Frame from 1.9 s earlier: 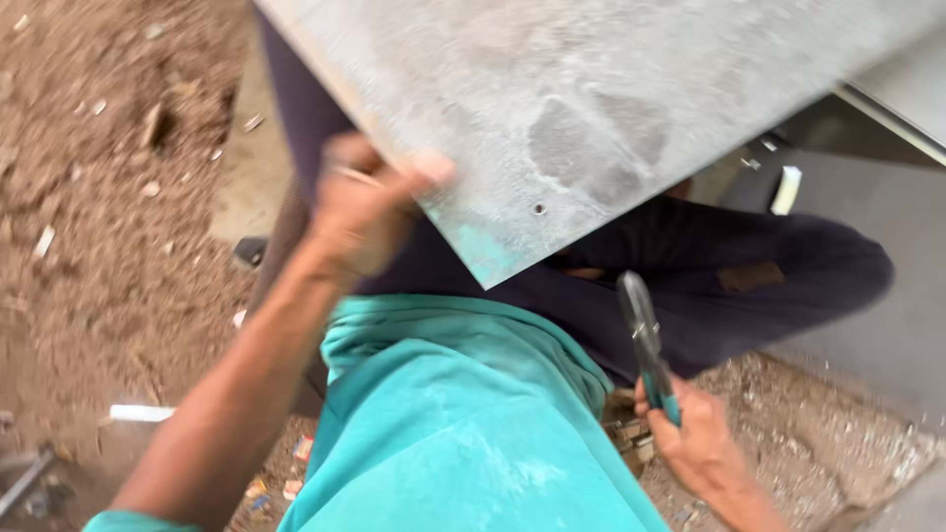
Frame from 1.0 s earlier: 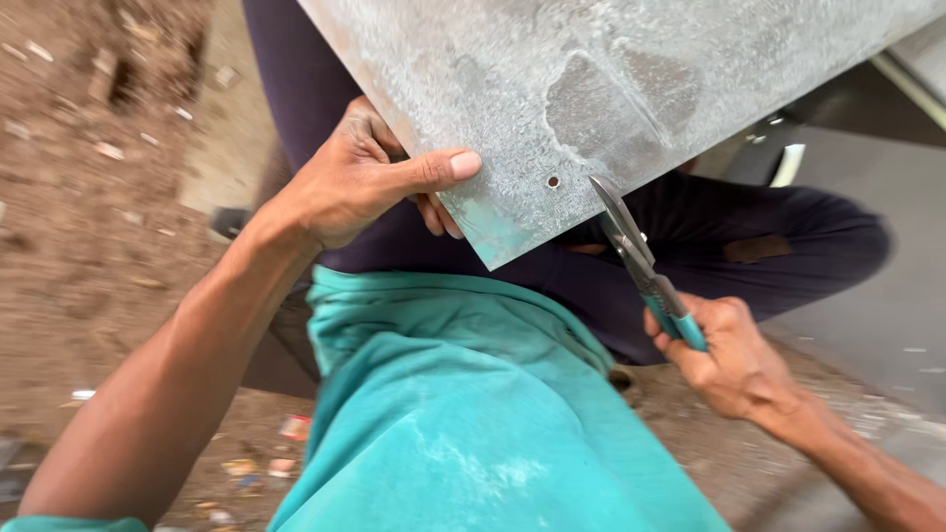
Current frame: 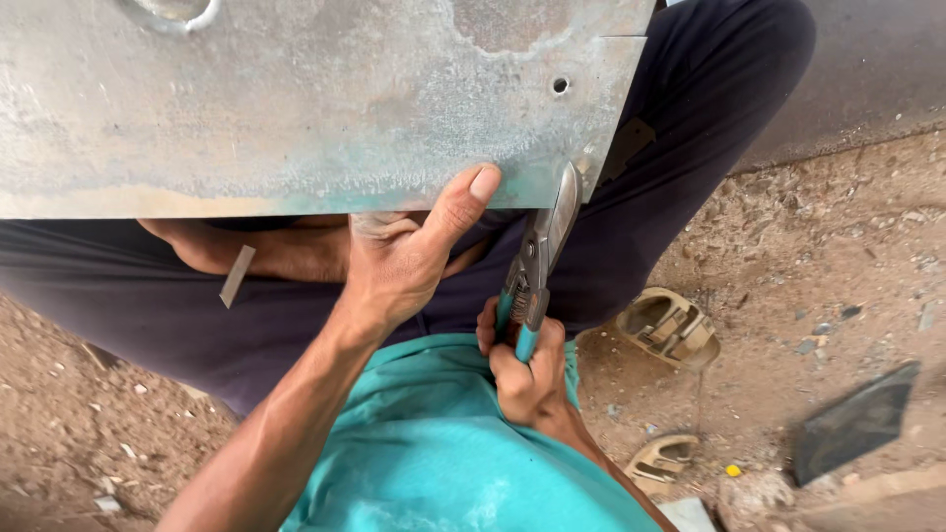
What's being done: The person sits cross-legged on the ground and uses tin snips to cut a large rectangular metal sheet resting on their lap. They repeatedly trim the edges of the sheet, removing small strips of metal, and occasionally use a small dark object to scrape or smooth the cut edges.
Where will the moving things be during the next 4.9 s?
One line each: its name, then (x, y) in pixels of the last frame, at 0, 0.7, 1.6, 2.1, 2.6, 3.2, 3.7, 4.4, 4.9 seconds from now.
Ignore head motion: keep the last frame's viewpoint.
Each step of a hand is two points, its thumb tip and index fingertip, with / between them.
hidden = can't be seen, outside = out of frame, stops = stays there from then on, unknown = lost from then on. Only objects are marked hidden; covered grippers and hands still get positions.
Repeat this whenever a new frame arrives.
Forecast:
large metal sheet: (318, 100) (287, 86) outside outside (252, 105) (230, 108) (223, 107) (159, 112) (252, 47)
tin snips with teal handles: (535, 266) (531, 259) (577, 188) (573, 176) (567, 340) (478, 235) (459, 227) (508, 263) (524, 225)
left hand: (483, 180)/(491, 180) (461, 219)/(467, 222) (595, 94)/(582, 92) (588, 97)/(584, 90) (339, 219)/(341, 184) (292, 252)/(242, 174) (298, 262)/(272, 195) (345, 197)/(367, 183) (490, 138)/(495, 113)
right hand: (502, 353)/(483, 321) (483, 323)/(472, 304) (501, 301)/(483, 248) (498, 274)/(487, 272) (579, 383)/(558, 348) (526, 311)/(499, 266) (505, 293)/(513, 284) (504, 375)/(476, 331) (496, 323)/(479, 302)

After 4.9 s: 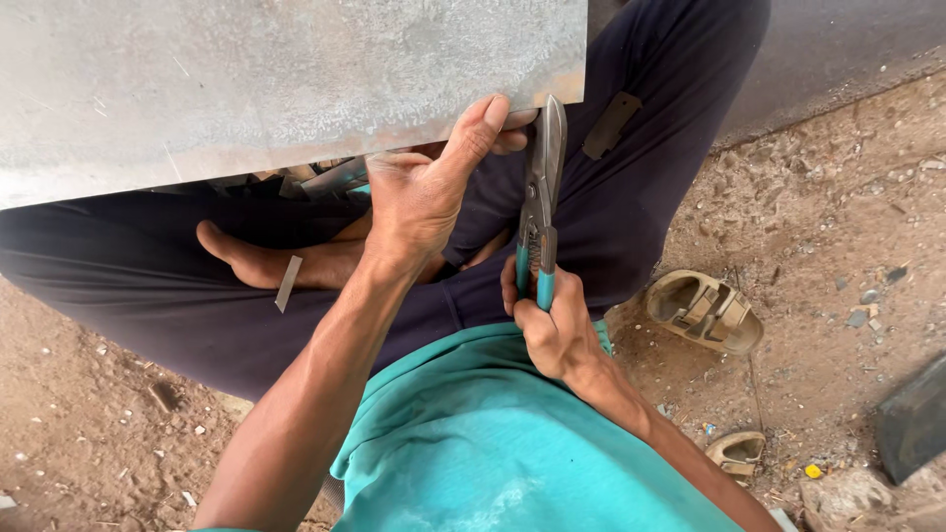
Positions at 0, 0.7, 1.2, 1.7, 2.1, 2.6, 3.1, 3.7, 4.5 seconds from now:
large metal sheet: (288, 77) (275, 100) (325, 110) (319, 108) (304, 86) (291, 95) (299, 74) (177, 191) (226, 210)
tin snips with teal handles: (541, 210) (533, 266) (483, 227) (512, 201) (538, 165) (522, 172) (556, 270) (396, 300) (346, 245)
left hand: (499, 124)/(500, 107) (349, 147)/(383, 143) (386, 153)/(398, 144) (402, 140)/(414, 136) (529, 104)/(533, 125) (528, 90)/(528, 81) (227, 220)/(246, 180) (295, 165)/(324, 144) (228, 235)/(257, 211)
right hand: (528, 307)/(509, 290) (600, 330)/(571, 313) (581, 293)/(554, 273) (584, 288)/(561, 270) (485, 285)/(474, 262) (476, 269)/(478, 266) (572, 335)/(562, 325) (525, 313)/(507, 301) (504, 238)/(492, 234)

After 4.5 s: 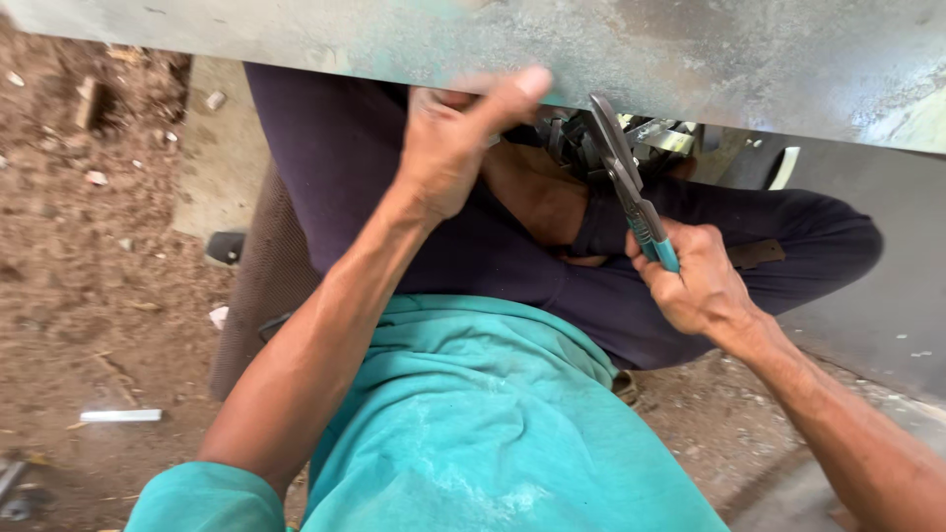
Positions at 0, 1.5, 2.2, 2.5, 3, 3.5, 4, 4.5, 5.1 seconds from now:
large metal sheet: (532, 52) (505, 30) outside outside (607, 19) outside outside outside outside
tin snips with teal handles: (633, 192) (602, 334) (603, 364) (605, 387) stops
small dark flat metal piece: (757, 253) (757, 253) (757, 253) (757, 253) (757, 253) (688, 250) (763, 130) (778, 129) (799, 127)
left hand: (528, 83)/(537, 75) (737, 152)/(716, 130) outside (198, 21)/(208, 20) (235, 128)/(215, 101) (517, 158)/(493, 112) (600, 191)/(591, 188) (605, 188)/(592, 152) (590, 194)/(577, 207)
right hand: (655, 263)/(637, 250) (617, 380)/(626, 352) (517, 203)/(525, 174) (737, 186)/(729, 186) (600, 307)/(597, 319) (721, 270)/(728, 247) (791, 148)/(811, 137) (756, 247)/(749, 228) (825, 128)/(836, 119)

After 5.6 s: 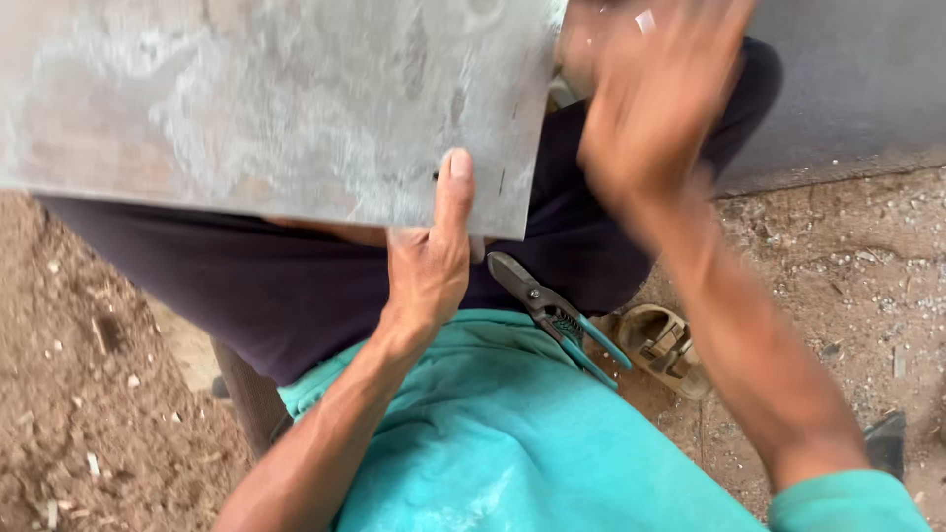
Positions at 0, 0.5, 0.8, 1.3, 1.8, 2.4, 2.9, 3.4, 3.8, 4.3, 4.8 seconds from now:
large metal sheet: (281, 106) (334, 97) (380, 74) (400, 90) (413, 95) (406, 101) (407, 103) (283, 115) (232, 108) (218, 134) (228, 115)
tin snips with teal handles: (556, 313) (547, 318) (602, 343) (574, 248) (587, 252) (570, 231) (564, 230) (581, 295) (410, 250) (391, 247) (376, 243)
small dark flat metal piece: (586, 126) (593, 193) stops
left hand: (465, 169)/(468, 156) (357, 184)/(358, 183) (524, 125)/(523, 124) (543, 146)/(530, 133) (524, 133)/(538, 123) (530, 124)/(544, 121) (543, 128)/(546, 120) (194, 198)/(205, 197) (267, 254)/(279, 242) (252, 260)/(266, 246) (270, 259)/(284, 262)
right hand: (597, 47)/(599, 61) (585, 387)/(603, 341) (597, 363)/(594, 343) (565, 347)/(528, 295) (572, 346)/(541, 292) (561, 323)/(533, 281) (556, 331)/(533, 311) (611, 348)/(598, 342) (491, 304)/(458, 270) (473, 289)/(441, 270) (449, 281)/(439, 274)

